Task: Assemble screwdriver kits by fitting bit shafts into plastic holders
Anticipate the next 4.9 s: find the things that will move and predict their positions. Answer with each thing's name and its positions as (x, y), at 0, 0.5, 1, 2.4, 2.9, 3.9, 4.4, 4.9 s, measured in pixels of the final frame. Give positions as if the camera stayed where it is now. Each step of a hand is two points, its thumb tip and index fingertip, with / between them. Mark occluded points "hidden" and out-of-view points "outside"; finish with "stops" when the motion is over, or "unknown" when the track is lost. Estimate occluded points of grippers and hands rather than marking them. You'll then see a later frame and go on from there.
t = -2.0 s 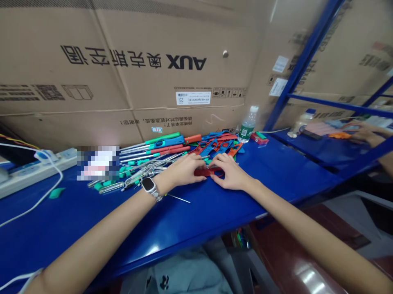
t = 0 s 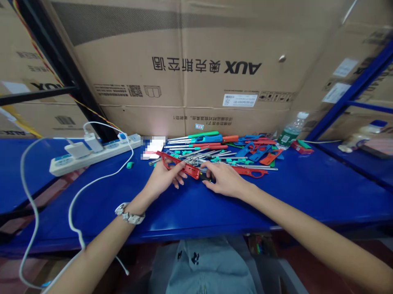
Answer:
red plastic handle shell with loop: (183, 167) (201, 178) (206, 181) stops
black and yellow screwdriver: (206, 176) (202, 143) (198, 142) hidden hidden hidden hidden hidden
silver metal shaft with black end and wires: hidden hidden hidden (176, 122) (181, 109) (206, 114) (199, 127) (200, 137)
left hand: (188, 162)/(185, 168) (197, 171)/(196, 179) (186, 156)/(186, 156) (185, 127)/(179, 131) (189, 141)/(187, 141) (190, 139)/(188, 133) (194, 147)/(193, 141) (193, 148)/(193, 147)
right hand: (204, 182)/(198, 171) (213, 146)/(209, 143) (208, 143)/(206, 139) (181, 152)/(186, 159) (183, 134)/(189, 142) (204, 115)/(210, 123) (199, 132)/(207, 137) (212, 132)/(218, 142)

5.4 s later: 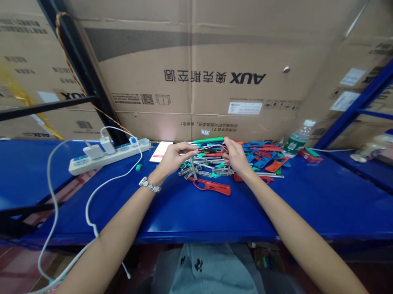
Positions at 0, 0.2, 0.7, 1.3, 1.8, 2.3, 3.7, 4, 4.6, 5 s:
silver metal shaft with black end and wires: (207, 145) (206, 147) (210, 145) (206, 147) (208, 145) (208, 146) (188, 156) (188, 155) (185, 155) (185, 154)
left hand: (199, 152)/(199, 151) (194, 152)/(196, 149) (194, 172)/(197, 172) (190, 153)/(188, 156) (189, 152)/(187, 156) (190, 153)/(188, 156) (199, 159)/(194, 163) (199, 158)/(197, 156) stops
right hand: (223, 134)/(223, 150) (219, 137)/(222, 154) (223, 133)/(226, 151) (225, 136)/(231, 150) (229, 134)/(234, 148) (229, 133)/(235, 148) (205, 149)/(206, 162) (205, 149)/(207, 159) (201, 152)/(203, 152) (204, 151)/(208, 153)

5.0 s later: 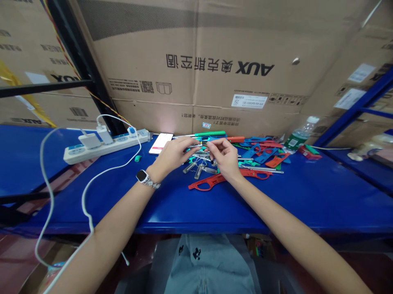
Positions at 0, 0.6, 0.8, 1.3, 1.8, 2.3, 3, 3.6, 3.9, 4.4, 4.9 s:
silver metal shaft with black end and wires: (187, 146) (187, 147) (187, 147) (187, 148) (188, 149) (189, 149) (188, 153) (185, 155) (184, 153) (183, 153) (185, 147)
left hand: (200, 148)/(199, 146) (198, 147)/(198, 146) (198, 147)/(197, 147) (199, 147)/(198, 148) (200, 148)/(199, 149) (199, 148)/(205, 142) (196, 151)/(204, 149) (195, 161)/(194, 162) (193, 155)/(192, 155) (198, 150)/(201, 150) (198, 148)/(205, 147)
right hand: (207, 143)/(210, 146) (205, 147)/(205, 146) (206, 145)/(206, 145) (207, 147)/(205, 146) (211, 150)/(210, 148) (211, 141)/(212, 142) (208, 151)/(209, 143) (202, 155)/(203, 154) (201, 153)/(199, 151) stops

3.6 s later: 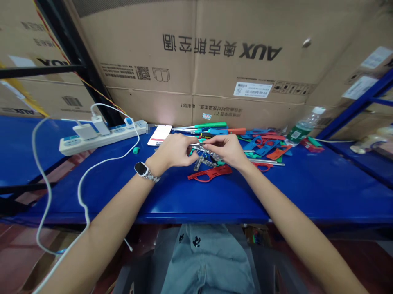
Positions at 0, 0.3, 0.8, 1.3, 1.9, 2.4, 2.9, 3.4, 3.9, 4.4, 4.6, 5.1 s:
silver metal shaft with black end and wires: (184, 147) (183, 144) (182, 145) (184, 138) (183, 136) (178, 148) (178, 147) (178, 145) (182, 160) (180, 164) (179, 166) (177, 168)
left hand: (195, 153)/(193, 153) (193, 146)/(191, 147) (198, 141)/(201, 142) (197, 139)/(205, 138) (198, 143)/(207, 143) (198, 152)/(205, 138) (201, 142)/(206, 138) (196, 138)/(198, 137) (204, 156)/(202, 160) (208, 170)/(207, 165) (209, 171)/(208, 171) (206, 174)/(206, 174)
right hand: (202, 146)/(203, 146) (201, 144)/(199, 142) (200, 142)/(201, 141) (202, 144)/(201, 143) (201, 146)/(200, 147) (200, 148)/(198, 151) (202, 153)/(201, 152) (208, 156)/(205, 149) (216, 167)/(214, 165) (214, 169)/(210, 172) (212, 169)/(207, 166) (215, 168)/(208, 165)

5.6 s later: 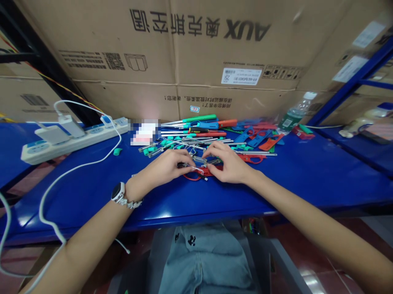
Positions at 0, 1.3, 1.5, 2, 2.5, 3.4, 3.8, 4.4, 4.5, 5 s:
silver metal shaft with black end and wires: (160, 170) hidden hidden hidden hidden hidden hidden hidden (161, 183) (160, 184)
left hand: (196, 168)/(196, 171) (202, 179)/(203, 177) (202, 179)/(202, 177) (200, 178)/(203, 175) (202, 178)/(204, 175) (203, 179)/(205, 178) (200, 179)/(204, 177) (196, 179)/(203, 176) (196, 180)/(203, 176) (198, 173)/(203, 171)
right hand: (208, 166)/(202, 162) (212, 178)/(200, 176) (215, 181)/(200, 177) (216, 165)/(210, 162) (211, 165)/(209, 165) (213, 171)/(209, 170) (211, 170)/(208, 169) (210, 173)/(206, 171) (210, 175)/(206, 171) (212, 170)/(205, 158)

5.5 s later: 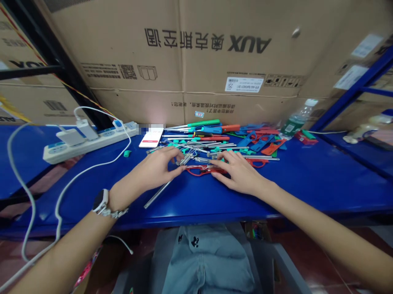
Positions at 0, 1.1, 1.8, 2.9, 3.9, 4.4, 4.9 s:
red plastic handle shell with loop: (206, 170) (198, 170) (204, 177) (203, 177) (203, 177) (203, 173) (201, 170)
silver metal shaft with black end and wires: (165, 185) (161, 168) (163, 167) (162, 160) (165, 162) stops
left hand: (187, 162)/(185, 161) (178, 168)/(187, 167) (182, 167)/(186, 168) (184, 164)/(191, 151) (187, 167)/(187, 168) stops
right hand: (213, 173)/(208, 163) (196, 172)/(194, 169) (187, 166)/(188, 170) (191, 169)/(190, 167) (192, 170)/(190, 170) (194, 168)/(191, 170) (197, 167)/(191, 169)

